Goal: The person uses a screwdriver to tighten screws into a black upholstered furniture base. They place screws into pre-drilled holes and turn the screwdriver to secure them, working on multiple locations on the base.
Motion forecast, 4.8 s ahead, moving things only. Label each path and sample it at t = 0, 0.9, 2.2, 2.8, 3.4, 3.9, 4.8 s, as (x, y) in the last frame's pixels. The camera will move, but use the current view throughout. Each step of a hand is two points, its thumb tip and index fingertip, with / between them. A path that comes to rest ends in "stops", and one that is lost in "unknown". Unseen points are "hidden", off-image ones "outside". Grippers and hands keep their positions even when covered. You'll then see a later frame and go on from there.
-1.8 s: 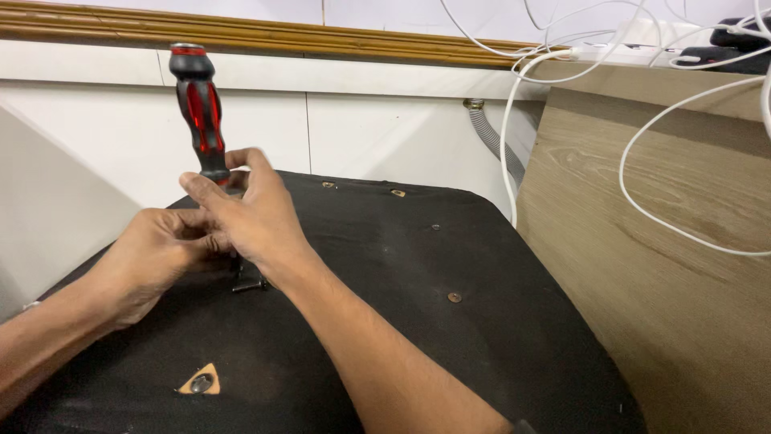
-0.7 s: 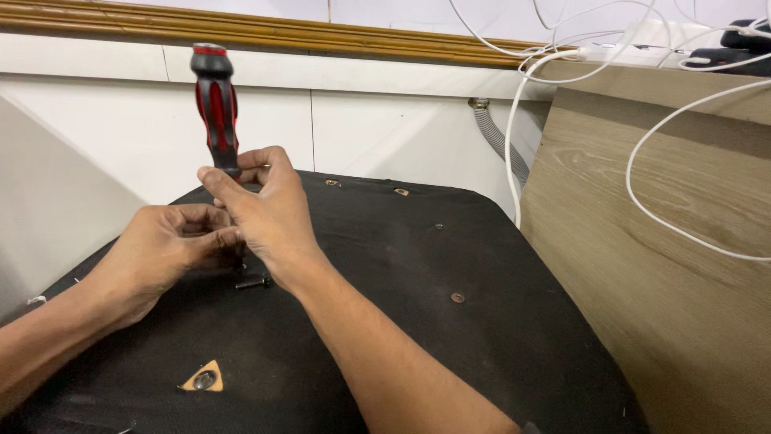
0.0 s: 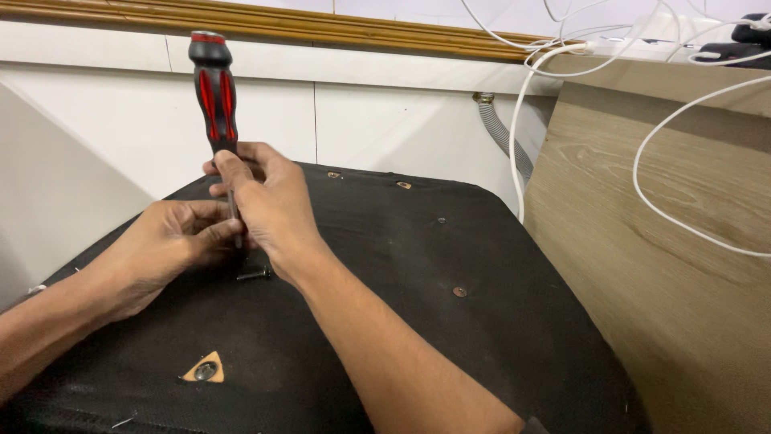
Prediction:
red and black screwdriver: (223, 141) (222, 147) (202, 145) (195, 145) (207, 150) (196, 150) (193, 147)
black screw: (241, 258) (234, 260) (215, 262) (210, 260) (217, 261) hidden hidden
left hand: (238, 225)/(249, 233) (224, 228)/(232, 226) (215, 230)/(221, 235) (213, 238)/(224, 236) (219, 231)/(222, 231) (212, 227)/(214, 230) (214, 238)/(215, 224)
right hand: (218, 152)/(219, 155) (191, 165)/(224, 163) (184, 150)/(181, 163) (172, 159)/(188, 161) (181, 168)/(214, 162) (170, 167)/(173, 169) (165, 166)/(191, 151)

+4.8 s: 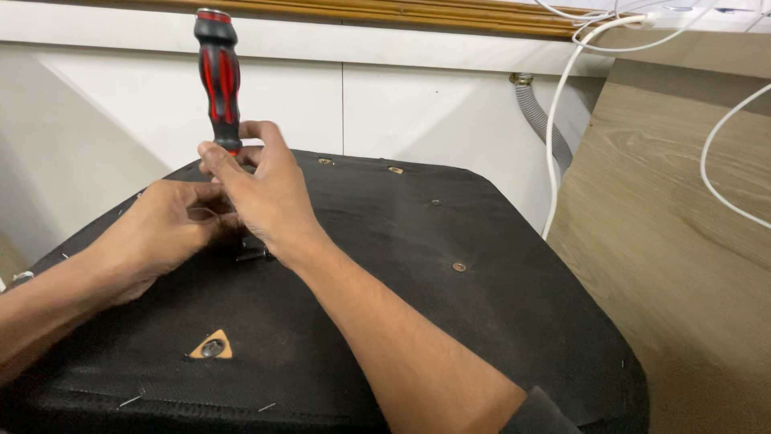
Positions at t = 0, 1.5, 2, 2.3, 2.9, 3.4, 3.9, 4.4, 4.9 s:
red and black screwdriver: (225, 127) (241, 129) (228, 129) (232, 128) (226, 129) (230, 129) (233, 126) (232, 125) (271, 135)
left hand: (244, 220)/(245, 206) (253, 212)/(262, 217) (243, 207)/(251, 207) (246, 207)/(251, 210) (237, 205)/(253, 214) (244, 207)/(253, 221) (235, 215)/(247, 216) (242, 215)/(255, 219) (260, 218)/(271, 217)
right hand: (198, 145)/(223, 131) (224, 130)/(217, 144) (205, 140)/(224, 146) (224, 130)/(201, 135) (230, 128)/(193, 134) (220, 112)/(197, 111) (220, 115)/(210, 124) (217, 116)/(202, 114) (275, 112)/(253, 112)

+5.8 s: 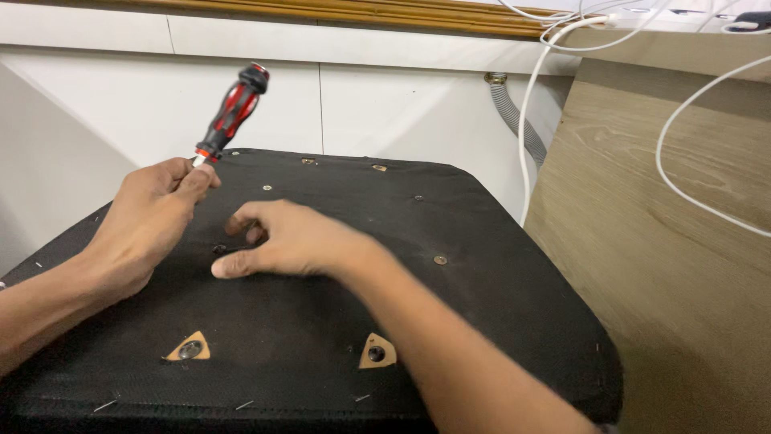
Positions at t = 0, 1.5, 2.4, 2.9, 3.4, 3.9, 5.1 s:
red and black screwdriver: (213, 142) (244, 149) (301, 150) (261, 155) (264, 159) (299, 157) (357, 149)
black upholstered seat base: (313, 260) (284, 256) (238, 255) (216, 259) stops
left hand: (208, 172)/(216, 190) (261, 171)/(238, 192) (317, 167)/(294, 187) (279, 167)/(282, 193) (275, 172)/(290, 197) (288, 184)/(308, 194) (326, 207)/(352, 228)
right hand: (208, 274)/(225, 229) (482, 203)/(494, 210) (403, 196)/(411, 203) (287, 222)/(293, 225) (285, 229)/(288, 217) (294, 158)/(297, 175) (356, 125)/(342, 130)

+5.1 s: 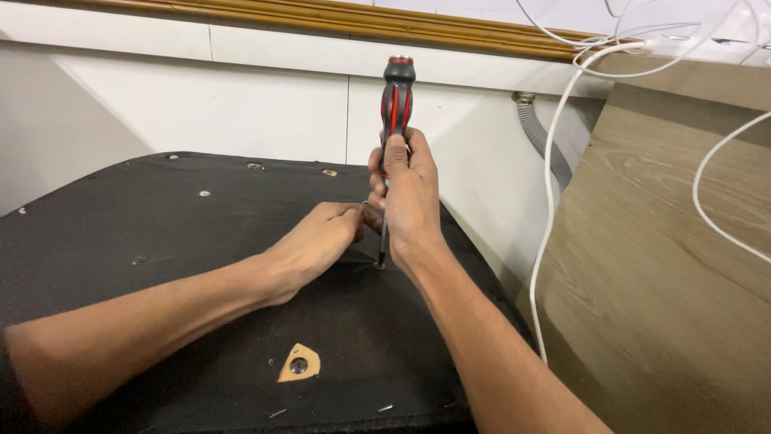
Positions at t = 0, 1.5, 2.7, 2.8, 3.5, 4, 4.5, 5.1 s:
left hand: (355, 214)/(378, 237) (384, 240)/(375, 253) (386, 252)/(366, 264) (390, 247)/(381, 262) (383, 252)/(367, 265) (385, 254)/(369, 266) (383, 253)/(377, 265) (384, 255)/(377, 264)
right hand: (393, 133)/(377, 136) (392, 129)/(371, 140) (385, 144)/(382, 136) (389, 142)/(373, 144) (387, 149)/(369, 153) (385, 153)/(378, 147) (393, 153)/(379, 148) (372, 159)/(382, 148)

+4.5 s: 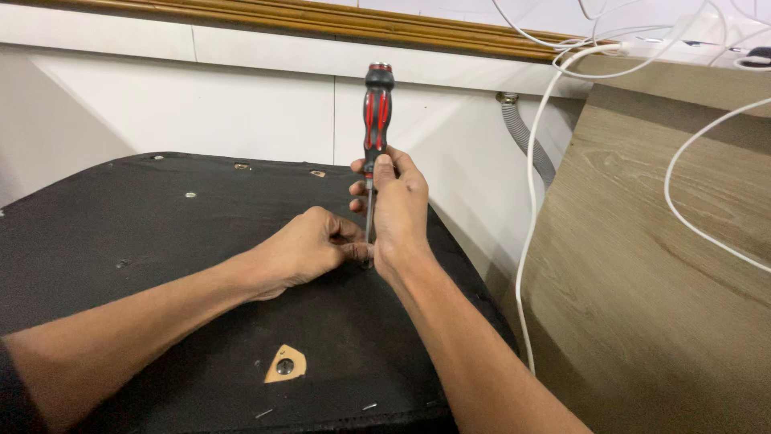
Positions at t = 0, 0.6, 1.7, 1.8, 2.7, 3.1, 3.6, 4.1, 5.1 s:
left hand: (369, 254)/(365, 265) (371, 255)/(364, 264) (365, 253)/(355, 266) (367, 253)/(359, 265) (372, 251)/(364, 265) (366, 249)/(358, 263) (367, 250)/(352, 264) (366, 255)/(355, 269) (369, 245)/(372, 248)
right hand: (378, 156)/(365, 151) (358, 162)/(367, 150) (371, 157)/(364, 151) (367, 156)/(360, 151) (366, 155)/(362, 150) (367, 149)/(363, 146) (365, 154)/(364, 149) (375, 153)/(361, 155) (388, 150)/(371, 153)

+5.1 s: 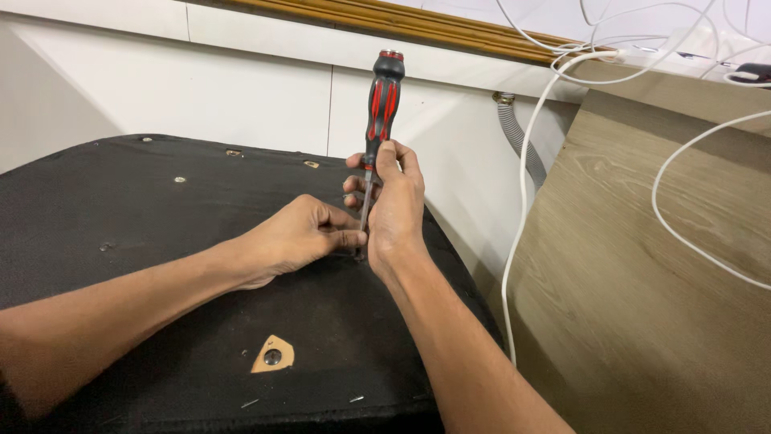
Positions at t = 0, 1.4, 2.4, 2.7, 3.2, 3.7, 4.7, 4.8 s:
left hand: (363, 239)/(366, 242) (363, 241)/(359, 251) (369, 244)/(365, 251) (365, 244)/(350, 262) (361, 248)/(354, 256) (359, 244)/(357, 251) (365, 239)/(358, 253) (362, 241)/(352, 252)
right hand: (387, 143)/(369, 145) (359, 155)/(356, 145) (372, 148)/(360, 147) (367, 150)/(370, 144) (384, 140)/(361, 138) (378, 136)/(360, 133) (361, 149)/(366, 138) (352, 146)/(360, 134)

